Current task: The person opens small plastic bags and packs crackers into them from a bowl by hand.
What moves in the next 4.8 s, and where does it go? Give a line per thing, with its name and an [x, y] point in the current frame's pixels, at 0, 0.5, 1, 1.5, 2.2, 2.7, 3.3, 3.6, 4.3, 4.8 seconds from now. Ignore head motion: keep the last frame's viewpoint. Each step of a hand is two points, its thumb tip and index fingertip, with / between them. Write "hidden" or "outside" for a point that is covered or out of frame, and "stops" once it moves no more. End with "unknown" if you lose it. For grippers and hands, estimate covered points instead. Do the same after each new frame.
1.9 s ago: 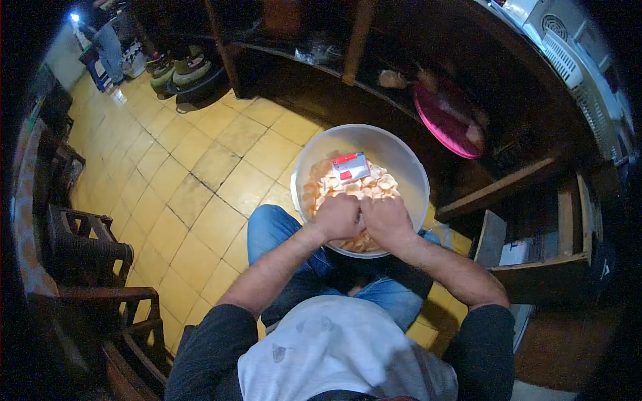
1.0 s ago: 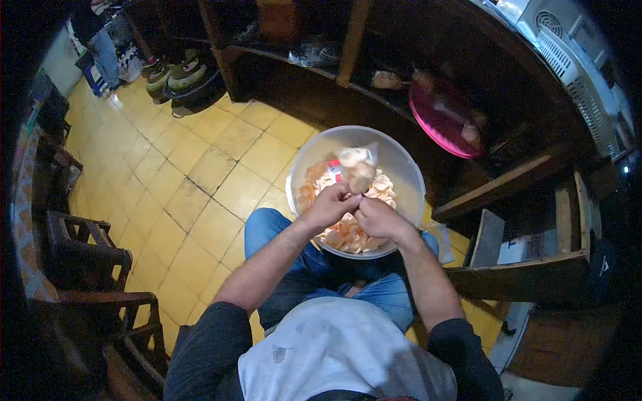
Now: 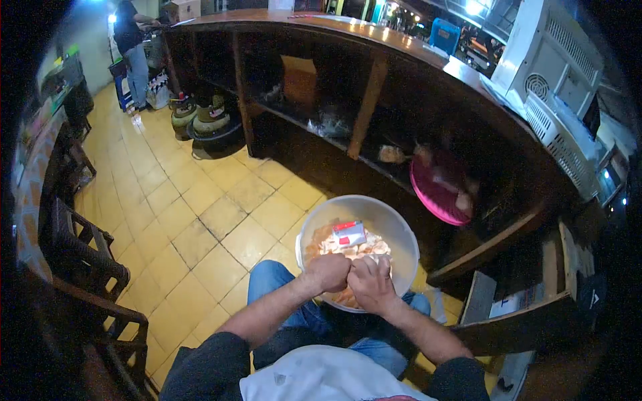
clear plastic bag of crackers: [346, 294] [352, 284] [351, 275] [348, 277] [356, 271] [348, 272] [446, 169] [453, 171] stops
left hand: [342, 276]/[342, 270] [356, 270]/[353, 266] [356, 259]/[353, 255] [356, 258]/[349, 249] [356, 256]/[353, 254] [342, 241]/[341, 241] [313, 220]/[316, 223] [312, 221]/[315, 224] [322, 223]/[338, 224] [338, 232]/[346, 236]
right hand: [353, 281]/[355, 277] [362, 258]/[363, 260] [359, 256]/[358, 252] [358, 257]/[359, 255] [362, 253]/[362, 254] [349, 267]/[348, 265] [401, 218]/[398, 219] [338, 238]/[343, 233] [356, 250]/[352, 246] [348, 262]/[347, 257]

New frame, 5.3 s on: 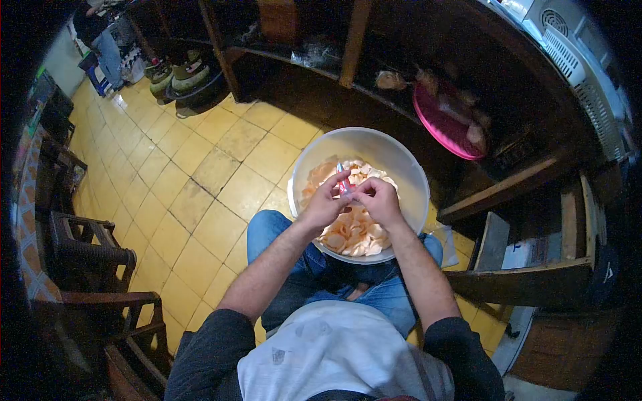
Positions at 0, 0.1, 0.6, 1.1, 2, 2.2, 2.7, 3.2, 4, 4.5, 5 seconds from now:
red and white packet of plastic bags: [343, 181] [342, 181] [341, 178] [344, 177] [351, 153] [345, 156] [334, 172] [336, 179] [336, 164] stops
small clear plastic bag: hidden [352, 197] [347, 191] [350, 193] [367, 183] [372, 164] [354, 174] [354, 173] [363, 189] [368, 185] [356, 190]
left hand: [354, 196]/[350, 173] [353, 196]/[350, 173] [350, 195]/[347, 175] [350, 197]/[348, 175] [350, 177]/[359, 164] [341, 166]/[349, 151] [337, 173]/[337, 157] [333, 164]/[314, 142] [357, 190]/[350, 188] [354, 192]/[352, 189] [347, 189]/[350, 176]
right hand: [356, 192]/[357, 193] [356, 190]/[355, 192] [356, 192]/[353, 187] [357, 193]/[359, 190] [382, 187]/[380, 185] [400, 167]/[398, 160] [368, 182]/[371, 172] [380, 175]/[377, 176] [361, 186]/[377, 195] [377, 176]/[376, 179] [360, 204]/[354, 189]

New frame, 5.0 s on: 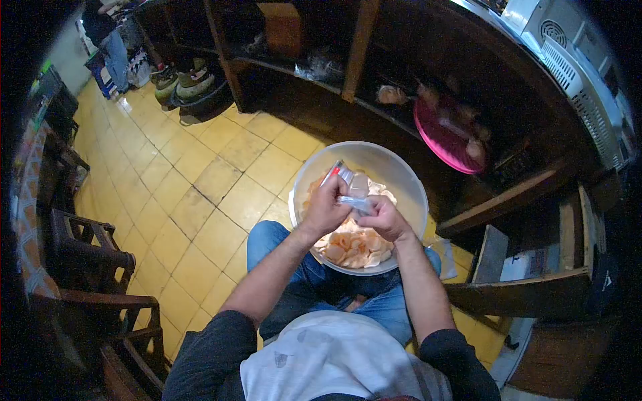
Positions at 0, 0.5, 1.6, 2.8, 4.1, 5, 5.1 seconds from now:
small clear plastic bag: [356, 204] [354, 197] [339, 190] [333, 185] [340, 200] stops
handful of pale crackers: hidden hidden hidden [358, 214] hidden [358, 203] [362, 201]
left hand: [347, 202]/[350, 190] [344, 185]/[348, 189] [332, 193]/[333, 185] [327, 184]/[327, 175] [348, 201]/[350, 189] [338, 198]/[342, 188] [338, 198]/[342, 187]

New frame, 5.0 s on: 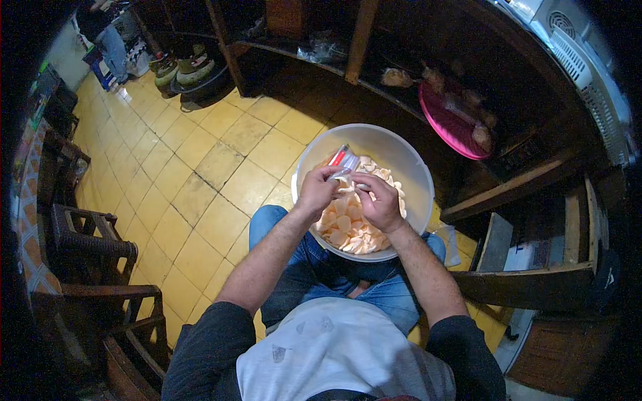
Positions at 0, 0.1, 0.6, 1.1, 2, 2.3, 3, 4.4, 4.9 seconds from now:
small clear plastic bag: [342, 184] [343, 185] [344, 183] [343, 181] [346, 185] [355, 190] [333, 175] [341, 179] [345, 183]
handful of pale crackers: [363, 186] [367, 184] [352, 179] [354, 183] hidden hidden hidden hidden hidden
handful of pale crackers: hidden hidden hidden hidden hidden hidden [345, 221] [359, 182] [357, 184]
left hand: [342, 181]/[346, 171] [342, 181]/[346, 170] [354, 188]/[353, 170] [348, 185]/[348, 169] [347, 185]/[351, 175] [357, 197]/[366, 185] [322, 162]/[327, 157] [349, 187]/[349, 167] [353, 183]/[355, 172]
right hand: [359, 190]/[356, 178] [359, 189]/[356, 179] [361, 187]/[352, 167] [355, 191]/[359, 185] [351, 196]/[359, 184] [353, 193]/[363, 175] [341, 217]/[348, 202] [354, 186]/[357, 171] [355, 188]/[356, 173]

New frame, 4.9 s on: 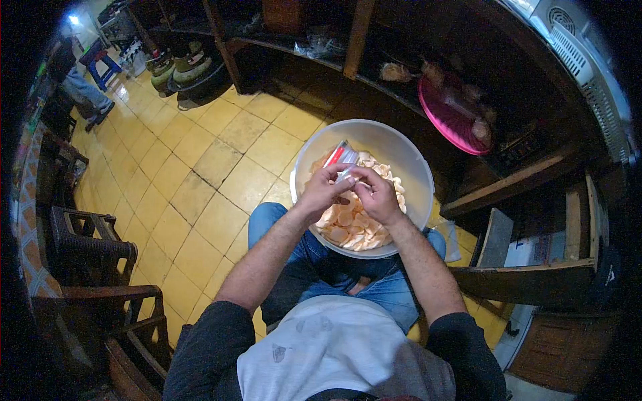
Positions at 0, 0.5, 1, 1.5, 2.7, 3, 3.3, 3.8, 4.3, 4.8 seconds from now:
small clear plastic bag: [344, 179] [346, 180] [358, 192] [329, 171] [354, 186] [362, 188] [368, 194] [359, 189] [363, 189] [373, 198]
left hand: [352, 179]/[354, 168] [351, 179]/[353, 171] [361, 192]/[365, 183] [311, 153]/[320, 154] [357, 186]/[363, 181] [362, 193]/[364, 182] [362, 212]/[379, 200] [365, 202]/[359, 165] [363, 204]/[359, 185] [359, 205]/[359, 193]
right hand: [354, 184]/[356, 169] [358, 183]/[360, 173] [357, 186]/[369, 176] [360, 212]/[360, 209] [359, 184]/[365, 175] [364, 188]/[370, 186] [360, 182]/[374, 184] [365, 185]/[369, 180] [369, 188]/[371, 177] [386, 183]/[378, 164]

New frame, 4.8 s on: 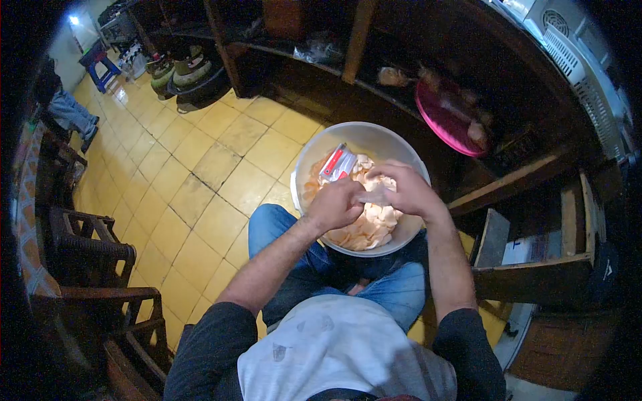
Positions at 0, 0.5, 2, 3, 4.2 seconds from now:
small clear plastic bag: [372, 197] [366, 187] [354, 201] [376, 196] [350, 217]
left hand: [358, 205]/[359, 193] [364, 204]/[364, 189] [340, 162]/[354, 182] [373, 213]/[376, 188] [343, 212]/[343, 207]
right hand: [385, 183]/[377, 164] [377, 186]/[377, 173] [373, 198]/[363, 186] [383, 204]/[383, 212] [356, 212]/[357, 210]

